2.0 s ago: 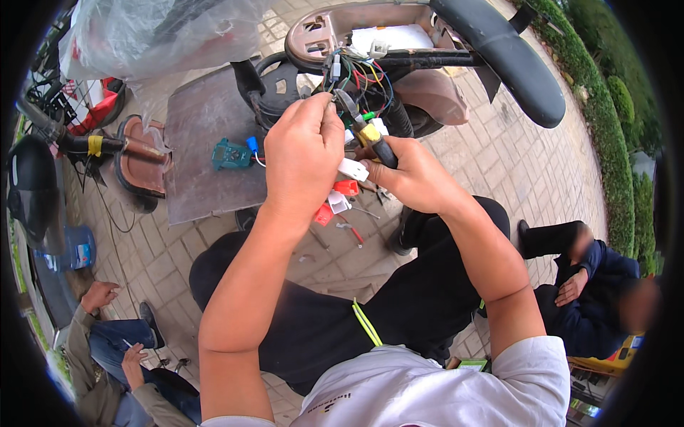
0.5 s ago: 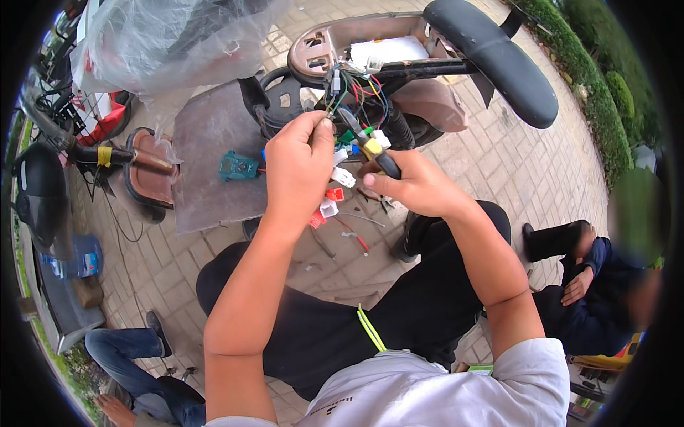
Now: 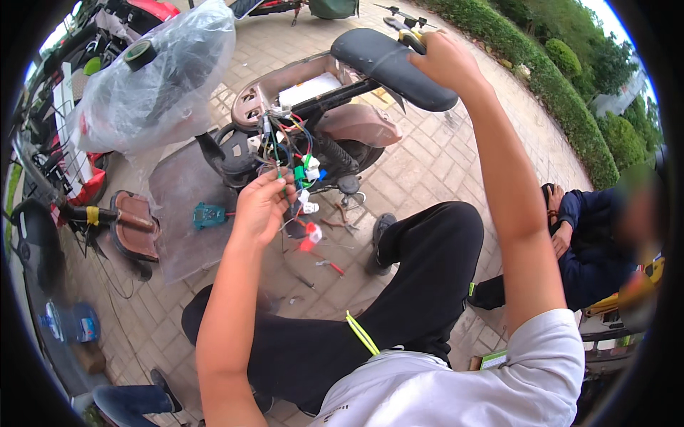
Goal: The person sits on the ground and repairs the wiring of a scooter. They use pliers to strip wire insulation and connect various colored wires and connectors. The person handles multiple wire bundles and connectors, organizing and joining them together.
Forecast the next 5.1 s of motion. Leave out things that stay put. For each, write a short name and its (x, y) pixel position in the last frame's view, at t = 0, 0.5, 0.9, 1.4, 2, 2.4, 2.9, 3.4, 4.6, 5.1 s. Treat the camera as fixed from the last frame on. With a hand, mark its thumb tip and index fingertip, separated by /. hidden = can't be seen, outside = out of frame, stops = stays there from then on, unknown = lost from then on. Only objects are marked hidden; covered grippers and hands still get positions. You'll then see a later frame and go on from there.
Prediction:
yellow and black pliers: (407, 35) (410, 59) stops
roll of black electrical tape: (140, 54) (140, 54) (140, 54) (140, 54) (140, 54) (140, 54) (140, 54) hidden (272, 173) (279, 181)
wire bundle with colored connectors: (305, 201) (304, 206) (291, 214) (297, 214) (296, 218) (298, 219) (293, 211) (262, 237) (273, 213) (282, 224)
left hand: (281, 179)/(286, 169) (281, 186)/(286, 179) (281, 184)/(287, 179) (284, 187)/(290, 181) (279, 177)/(289, 177) (267, 174)/(283, 175) (283, 191)/(286, 188) (265, 193)/(269, 190) (254, 187)/(246, 175) (275, 193)/(269, 182)
right hand: (409, 58)/(428, 55) (315, 146)/(312, 132) (294, 174)/(296, 168) (291, 169)/(288, 162) (334, 168)/(334, 172) (357, 176)/(360, 178) (336, 119)/(347, 130) (121, 85)/(121, 78) (281, 182)/(277, 174) (284, 190)/(284, 187)

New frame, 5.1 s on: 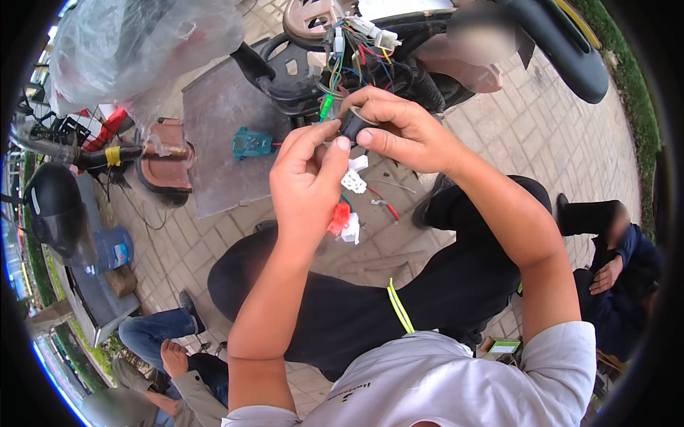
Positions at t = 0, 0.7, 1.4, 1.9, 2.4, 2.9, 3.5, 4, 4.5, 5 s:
roll of black electrical tape: (356, 125) (359, 128) (349, 114) (350, 120) (348, 122) (348, 123) (343, 127) (315, 112) (337, 121) (335, 115)
wire bundle with colored connectors: (351, 187) (351, 190) (346, 175) (349, 181) (354, 191) (354, 185) (350, 189) (337, 179) (324, 187) (344, 197)
left hand: (347, 140)/(339, 121) (334, 136)/(330, 135) (316, 138)/(311, 124) (332, 134)/(334, 114) (331, 138)/(330, 109) (335, 138)/(335, 106) (331, 133)/(328, 121) (312, 116)/(333, 133) (317, 118)/(323, 137) (327, 131)/(324, 125)
right hand: (362, 140)/(361, 132) (359, 150)/(356, 138) (354, 121)/(347, 116) (351, 127)/(342, 117) (350, 129)/(342, 119) (350, 128)/(344, 121) (348, 125)/(354, 130) (349, 111)/(339, 90) (341, 128)/(355, 126) (340, 113)/(344, 113)

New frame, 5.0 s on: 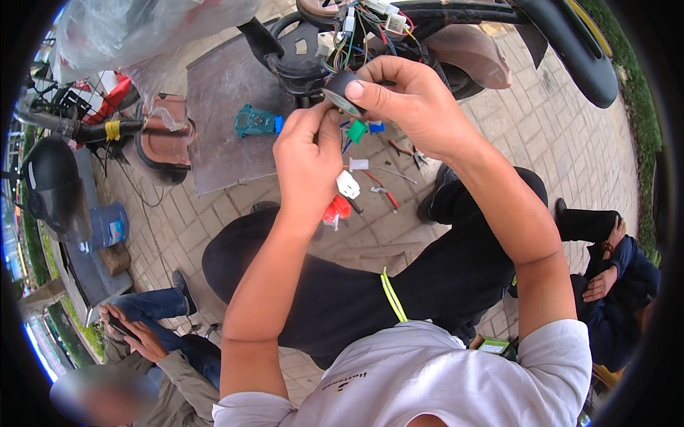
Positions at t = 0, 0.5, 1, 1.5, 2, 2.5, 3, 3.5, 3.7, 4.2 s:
roll of black electrical tape: (344, 93) (324, 82) (357, 95) (321, 77) (359, 89) (318, 66) (353, 82) (328, 64) (314, 72) (355, 80)
wire bundle with colored connectors: (347, 178) (334, 157) (338, 168) (334, 149) (328, 143) (334, 150) (330, 146) (350, 158) (343, 151) (340, 155)
left hand: (334, 110)/(331, 105) (315, 88)/(330, 111) (330, 95)/(333, 115) (314, 82)/(330, 113) (321, 82)/(330, 110) (323, 80)/(336, 98) (317, 75)/(329, 99) (343, 91)/(339, 98) (338, 77)/(350, 103) (326, 82)/(344, 101)
right hand: (350, 92)/(353, 93) (341, 97)/(335, 79) (358, 89)/(361, 104) (348, 72)/(344, 63) (362, 81)/(359, 94) (344, 72)/(336, 63) (349, 81)/(351, 85) (355, 57)/(352, 66) (334, 62)/(345, 66) (354, 82)/(354, 88)

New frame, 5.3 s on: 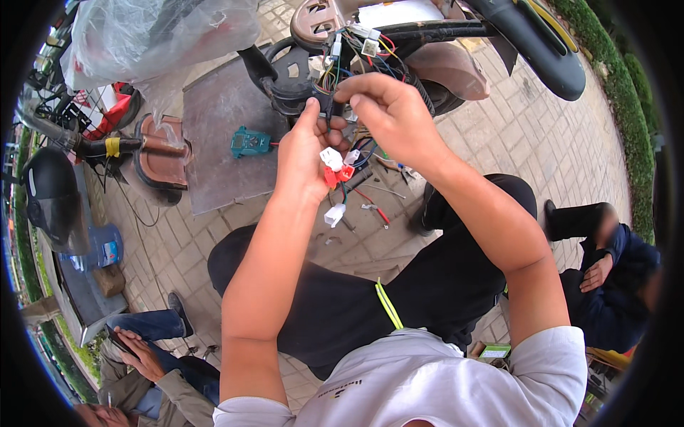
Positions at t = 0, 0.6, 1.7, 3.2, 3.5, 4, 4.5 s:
wire bundle with colored connectors: (339, 167) (338, 163) (356, 159) (364, 164) (371, 158) (368, 150) (375, 148)
left hand: (311, 96)/(334, 118) (335, 95)/(343, 98) (360, 89)/(367, 95) (351, 170)/(339, 119) (327, 174)/(335, 139) (323, 181)/(318, 154) (362, 160)/(353, 148)
right hand: (351, 102)/(340, 94) (347, 125)/(358, 116) (339, 201)/(319, 169) (383, 159)/(371, 148) (397, 155)/(385, 149) (416, 150)/(405, 147) (415, 162)/(406, 159)

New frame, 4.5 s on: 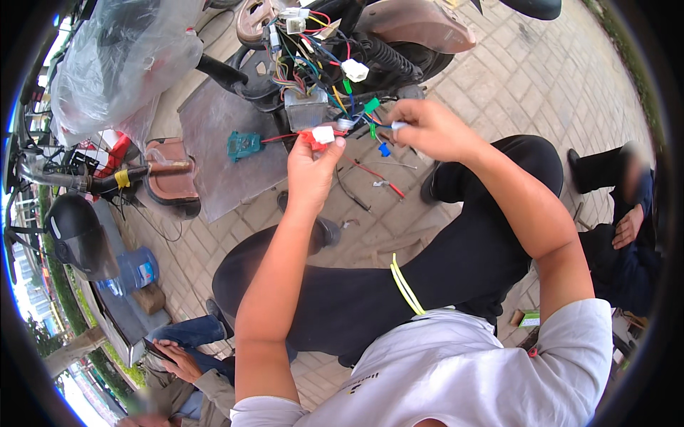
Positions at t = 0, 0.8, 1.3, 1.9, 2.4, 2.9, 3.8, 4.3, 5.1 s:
wire bundle with colored connectors: (353, 124) (365, 132) (373, 126) (376, 120) (379, 116) (382, 116) (371, 115) (368, 123) (362, 116)
left hand: (341, 139)/(332, 129) (330, 106)/(349, 101) (321, 86)/(319, 72) (335, 54)/(359, 45) (336, 60)/(354, 56) (328, 63)/(352, 55) (329, 56)/(355, 57) (324, 64)/(357, 71) (310, 64)/(355, 56)
right hand: (398, 129)/(389, 128) (371, 113)/(360, 117) (388, 103)/(375, 109) (397, 102)/(377, 104) (395, 90)/(384, 93) (389, 93)/(386, 102) (367, 98)/(367, 110) (362, 107)/(360, 117) (364, 95)/(368, 118)

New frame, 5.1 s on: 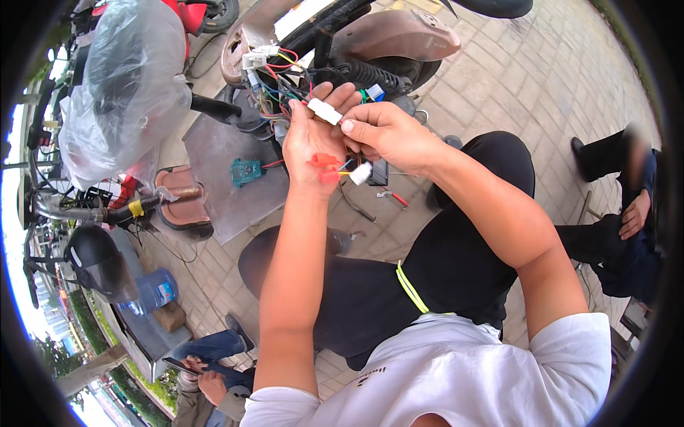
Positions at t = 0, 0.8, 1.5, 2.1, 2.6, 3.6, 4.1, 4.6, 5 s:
wire bundle with colored connectors: (342, 144) (346, 138) (339, 136) (330, 142) (343, 141) (347, 155) (355, 155) (347, 155) (356, 153)
left hand: (288, 101)/(330, 85) (92, 196)/(108, 195) (35, 187)/(41, 180) (71, 194)/(80, 188) (307, 158)/(312, 145) (342, 131)/(353, 128) (334, 135)/(346, 131) (314, 166)/(302, 138) (323, 144)/(330, 136)
right hand: (342, 125)/(348, 145) (346, 147)/(346, 146) (348, 137)/(347, 133) (349, 144)/(340, 137) (364, 124)/(349, 116) (379, 166)/(361, 155) (401, 136)/(390, 119) (365, 114)/(354, 122) (348, 129)/(347, 135)

